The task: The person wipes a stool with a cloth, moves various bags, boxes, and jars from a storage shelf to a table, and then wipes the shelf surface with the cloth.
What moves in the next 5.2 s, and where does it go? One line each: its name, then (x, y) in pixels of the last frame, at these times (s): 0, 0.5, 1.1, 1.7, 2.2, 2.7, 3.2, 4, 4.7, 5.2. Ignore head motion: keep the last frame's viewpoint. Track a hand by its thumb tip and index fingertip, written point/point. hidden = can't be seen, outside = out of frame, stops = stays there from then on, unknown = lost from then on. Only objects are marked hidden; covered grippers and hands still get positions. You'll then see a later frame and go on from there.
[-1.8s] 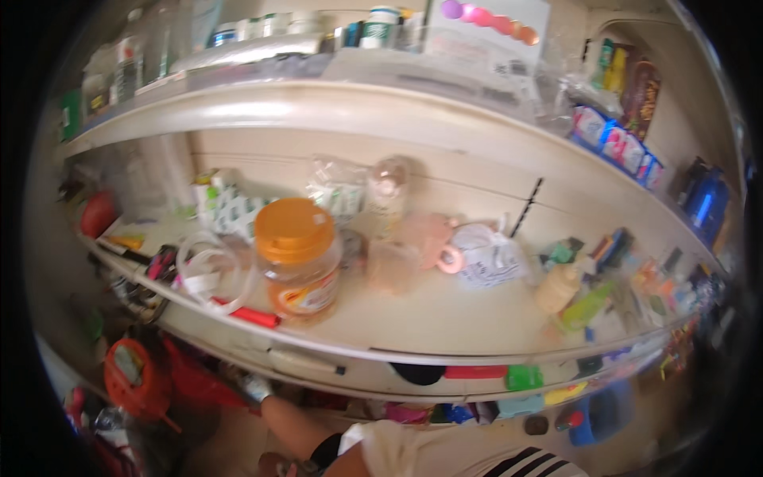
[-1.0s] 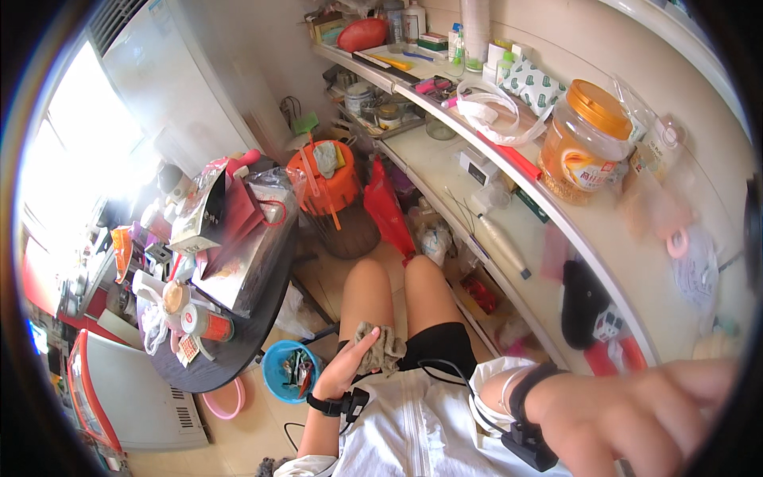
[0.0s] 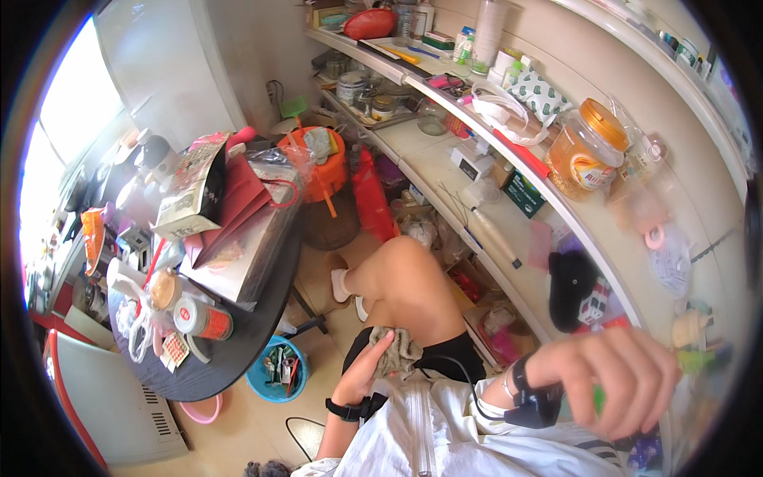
crumpled olive cloth: (397, 353) (375, 298) (385, 241) (374, 248) (372, 246) (387, 241) (387, 246) (380, 241) stops
small white carton: hidden hidden hidden (482, 151) (441, 152) (274, 234) (239, 245) (213, 266) (201, 264) (195, 260)
left hand: (390, 331)/(405, 341) (351, 286)/(375, 284) (367, 231)/(384, 227) (353, 243)/(370, 238) (350, 243)/(368, 237) (372, 250)/(383, 242) (367, 246)/(378, 239) (363, 238)/(378, 230) (387, 246)/(374, 238) (366, 237)/(380, 230)
right hand: (672, 400)/(639, 421) (545, 295)/(480, 325) (484, 189)/(470, 191) (484, 144)/(490, 148) (461, 163)/(457, 165) (295, 241)/(293, 231) (260, 268)/(264, 226) (242, 285)/(238, 256) (228, 282)/(227, 255) (219, 279)/(218, 252)

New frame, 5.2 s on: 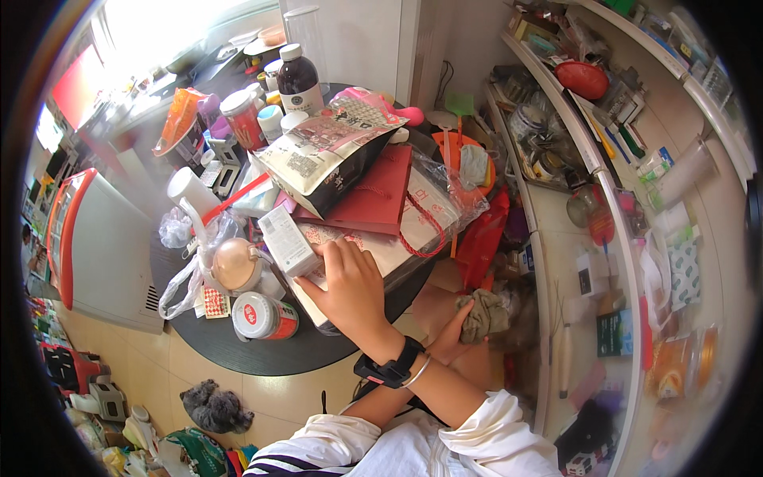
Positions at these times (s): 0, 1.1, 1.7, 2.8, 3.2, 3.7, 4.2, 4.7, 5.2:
small white carton: (287, 242) (302, 261) stops
white box with mauve stripe: hidden (608, 264) (584, 259) (270, 229) (274, 219) (270, 221) (278, 230) stops
left hand: (472, 304)/(487, 302) (462, 301)/(480, 300) (461, 304)/(478, 305) (470, 301)/(485, 304) (466, 300)/(481, 303) (467, 299)/(483, 301) (461, 304)/(470, 302) (461, 299)/(479, 298) (468, 302)/(484, 304)
right hand: (306, 277)/(322, 252) (559, 286)/(565, 278) (583, 272)/(587, 262) (277, 301)/(265, 285) (278, 284)/(267, 265) (284, 289)/(274, 255) (310, 306)/(297, 255) (550, 293)/(558, 281) (571, 266)/(584, 253)

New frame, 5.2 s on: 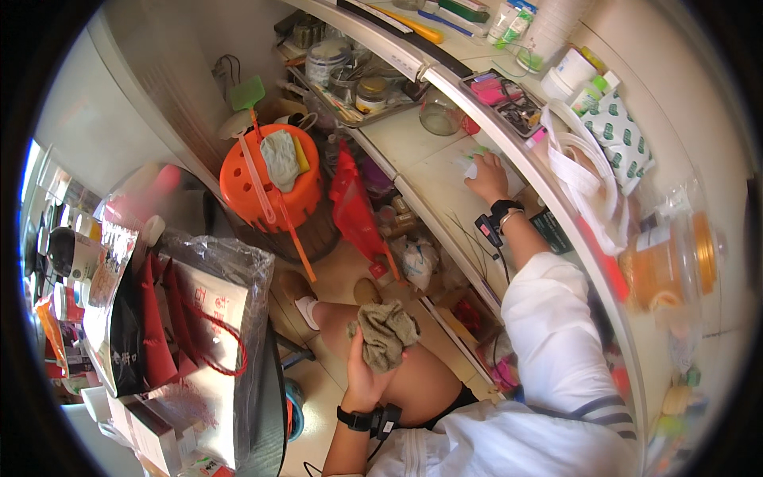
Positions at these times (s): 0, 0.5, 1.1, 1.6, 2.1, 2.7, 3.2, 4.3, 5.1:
crumpled olive cloth: (385, 333) (393, 331) (405, 314) (397, 313) (387, 351) (376, 322) (386, 329) (394, 326) (388, 321)
clear bottle with green cap: hidden hidden (490, 143) (423, 196) (227, 380) (189, 403) stops
white box with black label: (501, 176) (501, 176) (501, 176) (501, 176) (501, 176) (501, 176) (490, 177) (410, 217) (171, 347)
left hand: (358, 326)/(381, 311) (364, 326)/(389, 313) (380, 311)/(405, 297) (371, 312)/(391, 297) (371, 336)/(382, 311) (355, 336)/(362, 313) (360, 325)/(382, 309) (370, 322)/(392, 306) (357, 321)/(378, 306)
right hand: (466, 182)/(473, 159) (466, 162)/(460, 152) (502, 133)/(504, 129) (444, 222)/(421, 196) (259, 413)/(232, 361) (268, 435)/(251, 426) (483, 203)/(495, 179) (432, 241)/(439, 191) (212, 359)/(152, 312)

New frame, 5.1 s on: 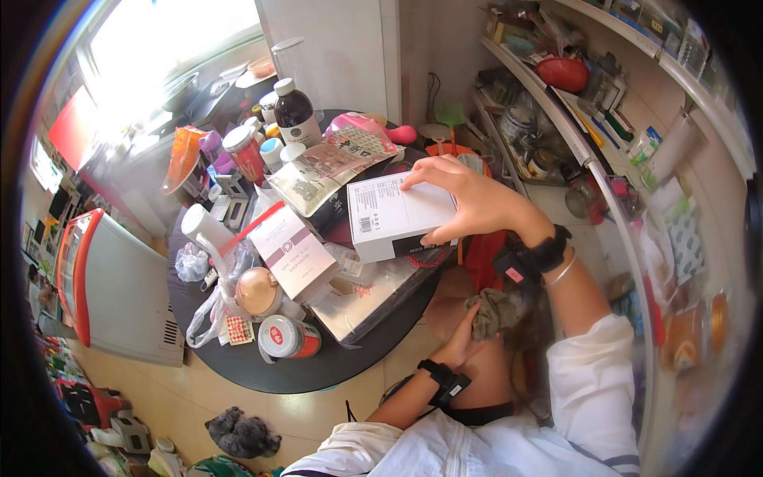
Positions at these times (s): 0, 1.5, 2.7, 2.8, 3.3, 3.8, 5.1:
crumpled olive cloth: (498, 312) (479, 319) (524, 324) (522, 325) stops
white box with black label: (401, 216) (374, 212) stops
long cream bottle with dark cap: (576, 344) (576, 344) (576, 344) (574, 340) (578, 344) (591, 362) (598, 365)
left hand: (479, 301)/(496, 300) (466, 296)/(488, 295) (515, 311)/(529, 312) (513, 312)/(527, 313) stops
right hand: (433, 237)/(411, 188) (469, 264)/(468, 231) (588, 312)/(590, 309) (585, 324)/(590, 318) (575, 351)/(589, 336) (589, 360)/(602, 352) (570, 323)/(571, 323)

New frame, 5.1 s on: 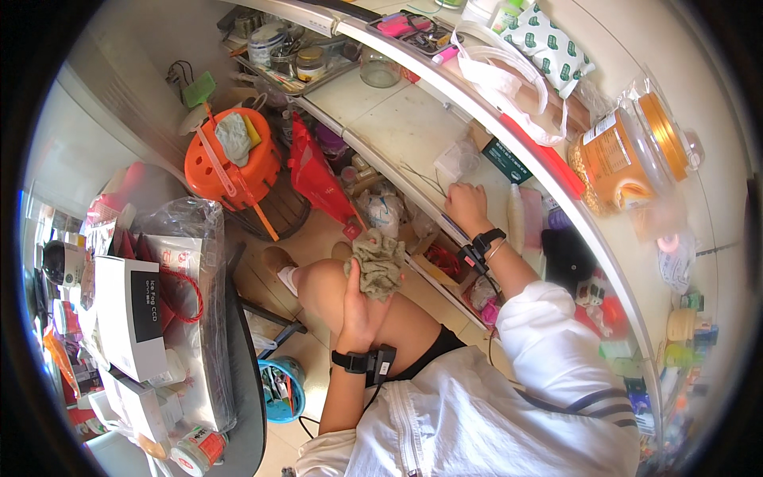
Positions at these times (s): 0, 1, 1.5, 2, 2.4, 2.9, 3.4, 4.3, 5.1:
crumpled olive cloth: (377, 262) (385, 263) (399, 262) (383, 263) (371, 264) (393, 267) (391, 255) (392, 254) (404, 264)
small clear glass vial: (455, 112) (455, 112) (469, 111) (403, 143) (393, 252) (401, 271) (404, 280) (393, 261) (408, 266)
bunch of thin dark wires: (430, 182) hidden hidden (476, 208) stops
left hand: (353, 260)/(375, 242) (361, 261)/(386, 247) (375, 257)/(400, 246) (346, 263)/(373, 248) (354, 268)/(369, 242) (381, 249)/(392, 244) (385, 251)/(393, 245) (386, 248)/(395, 240) (402, 254)/(406, 246)
right hand: (451, 200)/(452, 199) (434, 133)/(440, 124) (467, 114)/(471, 109) (409, 156)/(410, 136) (406, 271)/(405, 246) (407, 283)/(406, 260) (413, 279)/(410, 276) (406, 281)/(415, 267) (428, 255)/(433, 253)

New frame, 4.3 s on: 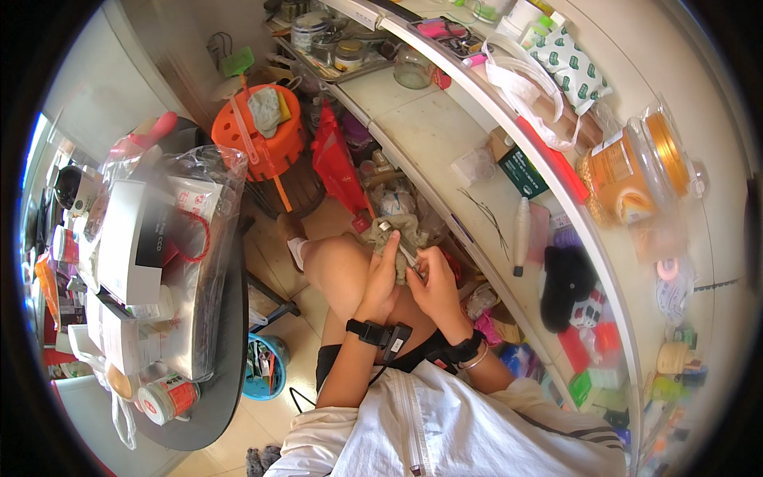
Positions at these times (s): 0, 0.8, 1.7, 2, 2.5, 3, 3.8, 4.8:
crumpled olive cloth: (399, 241) (409, 253) (403, 249) (397, 247) (400, 248) (389, 250) (401, 250) (446, 191)
small clear glass vial: (399, 246) (412, 253) (409, 264) (418, 252) (408, 267) (402, 258) (512, 230) hidden
left hand: (394, 233)/(404, 228) (409, 242)/(413, 236) (384, 234)/(407, 231) (399, 236)/(412, 234) (391, 233)/(407, 235) (379, 231)/(396, 235) (379, 227)/(396, 231) (433, 168)/(452, 181)
right hand: (408, 269)/(419, 257) (433, 246)/(438, 245) (421, 261)/(438, 254) (415, 263)/(430, 257) (404, 275)/(423, 270) (409, 274)/(422, 276) (511, 215)/(511, 222) (441, 200)/(448, 182)

